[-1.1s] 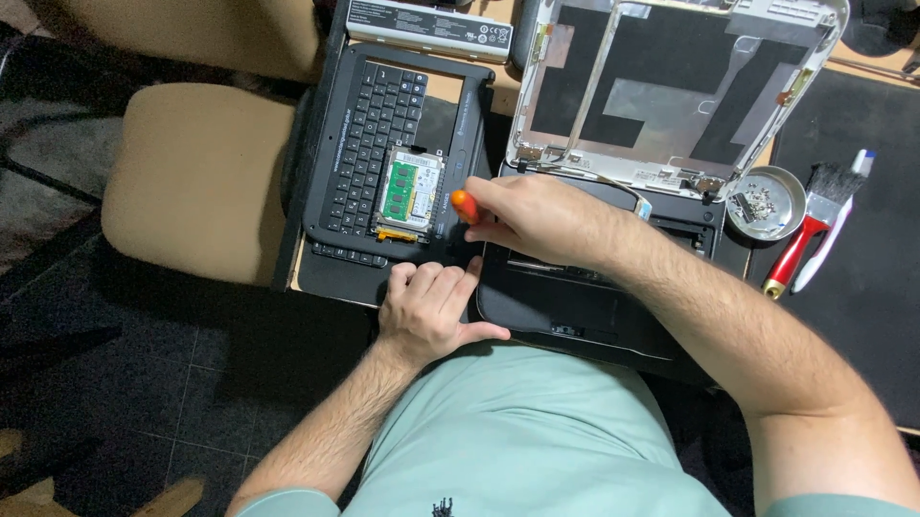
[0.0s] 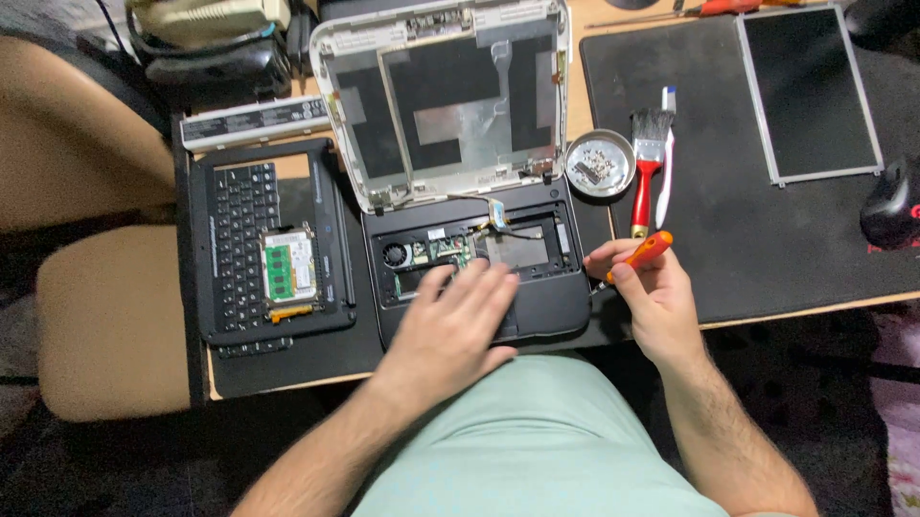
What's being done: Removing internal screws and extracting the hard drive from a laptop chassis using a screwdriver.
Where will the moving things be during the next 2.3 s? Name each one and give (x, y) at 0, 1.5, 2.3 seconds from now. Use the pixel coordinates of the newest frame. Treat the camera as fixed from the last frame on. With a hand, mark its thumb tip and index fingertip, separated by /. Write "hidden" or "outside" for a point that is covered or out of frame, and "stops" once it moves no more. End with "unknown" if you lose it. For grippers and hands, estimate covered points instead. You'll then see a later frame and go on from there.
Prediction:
orange-handled screwdriver: (637, 258) (610, 248) (606, 242)
left hand: (511, 354)/(514, 280) (528, 359)/(511, 288) (563, 371)/(531, 279)
right hand: (617, 262)/(617, 258) (598, 268)/(607, 226) (596, 304)/(601, 243)

